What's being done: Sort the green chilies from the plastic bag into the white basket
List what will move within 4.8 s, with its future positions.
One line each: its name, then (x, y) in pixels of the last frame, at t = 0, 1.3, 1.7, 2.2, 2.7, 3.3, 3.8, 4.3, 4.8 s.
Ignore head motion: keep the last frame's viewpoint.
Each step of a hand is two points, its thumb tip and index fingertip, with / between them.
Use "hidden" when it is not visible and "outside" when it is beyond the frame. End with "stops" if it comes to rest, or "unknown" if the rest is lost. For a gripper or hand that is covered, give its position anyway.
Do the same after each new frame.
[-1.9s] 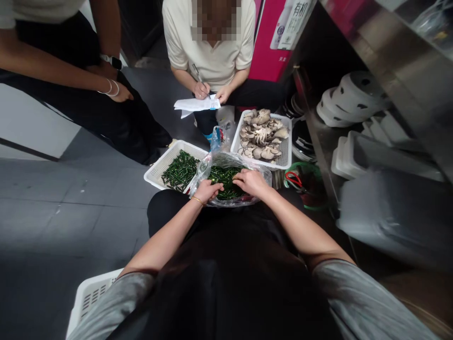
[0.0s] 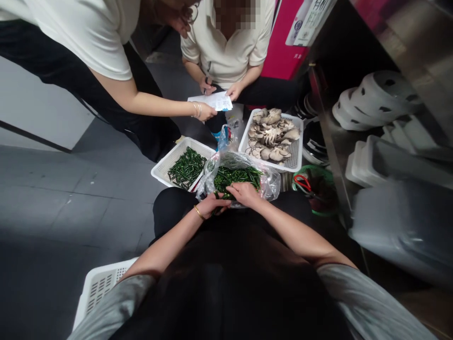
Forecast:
handful of green chilies: (222, 197) (226, 174) (220, 179) (209, 179) (214, 177) (216, 176) (216, 177) (209, 178) (222, 177)
left hand: (231, 203)/(228, 207) (237, 182)/(230, 181) (231, 185)/(224, 184) (218, 178)/(218, 181) (225, 180)/(221, 181) (228, 180)/(225, 177) (229, 180)/(223, 183) (222, 178)/(220, 176) (233, 182)/(229, 179)
right hand: (227, 186)/(233, 195) (233, 175)/(238, 180) (227, 179)/(229, 180) (228, 187)/(232, 186) (249, 174)/(248, 174) (239, 175)/(240, 178) (230, 187)/(229, 185) (229, 192)/(229, 190) (232, 175)/(235, 178)

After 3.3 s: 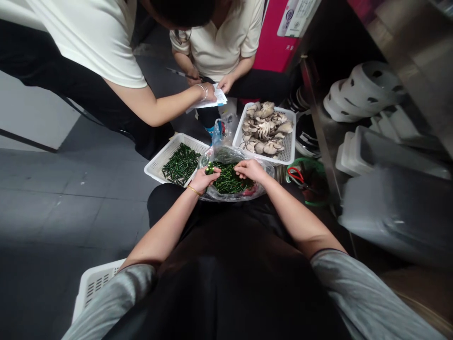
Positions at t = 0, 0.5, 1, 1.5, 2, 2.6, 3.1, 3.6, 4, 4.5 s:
handful of green chilies: (211, 170) (211, 171) (203, 172) (217, 171) (207, 174) (208, 171) (206, 171) (211, 169) (211, 171) (199, 175)
left hand: (223, 174)/(220, 171) (224, 174)/(218, 177) (217, 172)/(215, 170) (228, 176)/(224, 173) (220, 174)/(217, 175) (221, 175)/(214, 176) (217, 173)/(216, 172) (223, 175)/(222, 172) (220, 176)/(218, 173) (211, 172)/(208, 173)
right hand: (235, 169)/(235, 172) (226, 181)/(224, 179) (225, 186)/(225, 185) (227, 169)/(230, 172) (230, 184)/(231, 185) (227, 184)/(226, 181) (232, 181)/(233, 181) (228, 166)/(231, 170) (219, 172)/(220, 173) (221, 174)/(217, 171)

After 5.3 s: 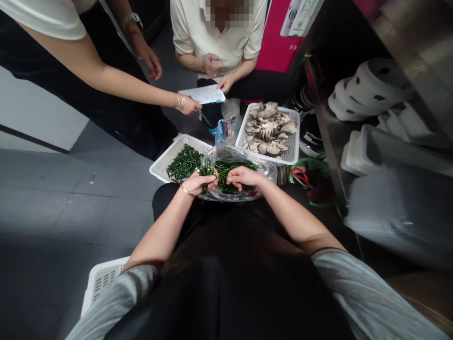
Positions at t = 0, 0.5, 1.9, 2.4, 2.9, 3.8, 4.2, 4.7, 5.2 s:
left hand: (216, 178)/(217, 175) (217, 180)/(216, 177) (223, 177)/(220, 173) (210, 169)/(209, 166) (178, 149)/(168, 144) (198, 174)/(205, 178) (237, 202)/(240, 210) (229, 202)/(222, 208) (236, 168)/(229, 174)
right hand: (224, 180)/(229, 185) (229, 185)/(236, 188) (230, 182)/(231, 183) (229, 184)/(229, 189) (230, 179)/(229, 179) (219, 175)/(220, 178) (235, 168)/(235, 175) (248, 162)/(247, 168) (244, 166)/(244, 167)

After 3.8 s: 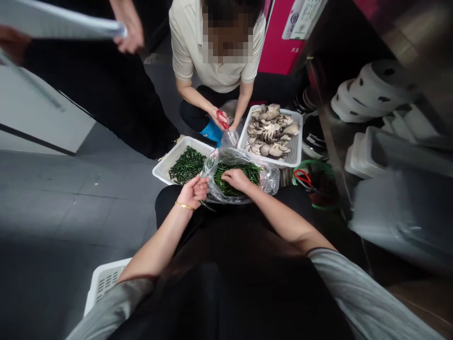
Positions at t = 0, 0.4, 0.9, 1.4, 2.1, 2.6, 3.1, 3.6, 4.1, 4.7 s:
handful of green chilies: hidden hidden hidden hidden (225, 183) (228, 193) (213, 183) (225, 187) (225, 192) (227, 174)
left hand: (201, 177)/(208, 181) (240, 205)/(242, 213) (232, 206)/(224, 211) (239, 171)/(231, 177) (237, 177)/(229, 182) (241, 199)/(233, 200) (219, 172)/(218, 177) (233, 179)/(231, 185) (235, 188)/(230, 192) (239, 177)/(232, 176)
right hand: (222, 178)/(223, 181) (237, 171)/(238, 177) (251, 165)/(249, 171) (247, 169)/(247, 170) (234, 182)/(238, 189) (232, 186)/(236, 196) (240, 187)/(238, 185) (233, 189)/(235, 192) (238, 182)/(243, 183) (237, 168)/(238, 171)

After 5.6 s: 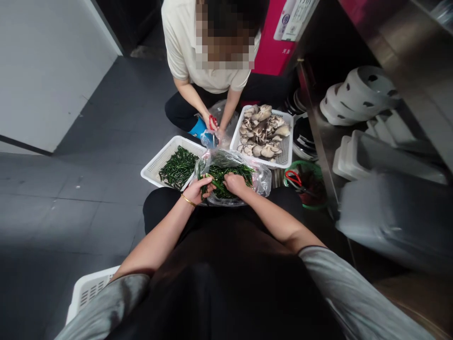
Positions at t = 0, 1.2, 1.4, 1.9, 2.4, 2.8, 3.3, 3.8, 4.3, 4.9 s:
handful of green chilies: hidden hidden hidden hidden hidden hidden (225, 188) (215, 185) (208, 179) (217, 181)
right hand: (225, 182)/(228, 181) (226, 193)/(222, 191) (230, 194)/(224, 189) (237, 187)/(230, 182) (239, 170)/(238, 165) (238, 182)/(239, 183) (233, 173)/(233, 174) (229, 184)/(231, 187) (233, 179)/(235, 175) (227, 182)/(231, 186)

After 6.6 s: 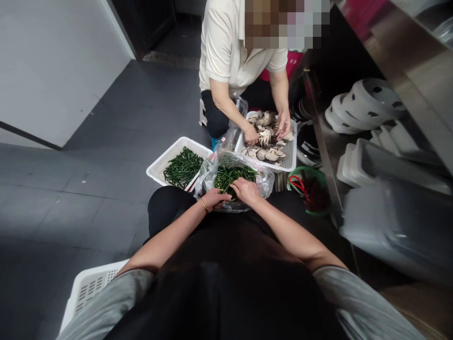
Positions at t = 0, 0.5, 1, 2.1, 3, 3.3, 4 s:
handful of green chilies: (223, 195) (228, 195) (205, 181) (214, 195) (221, 193) (217, 191) (207, 185)
left hand: (234, 196)/(228, 199) (236, 206)/(229, 206) (210, 182)/(213, 182) (225, 183)/(216, 191) (231, 201)/(225, 200) unknown
right hand: (231, 184)/(231, 187) (232, 182)/(233, 190) (232, 195)/(230, 194) (230, 184)/(235, 185) (225, 188)/(232, 198) (229, 180)/(231, 177) (247, 192)/(240, 179)

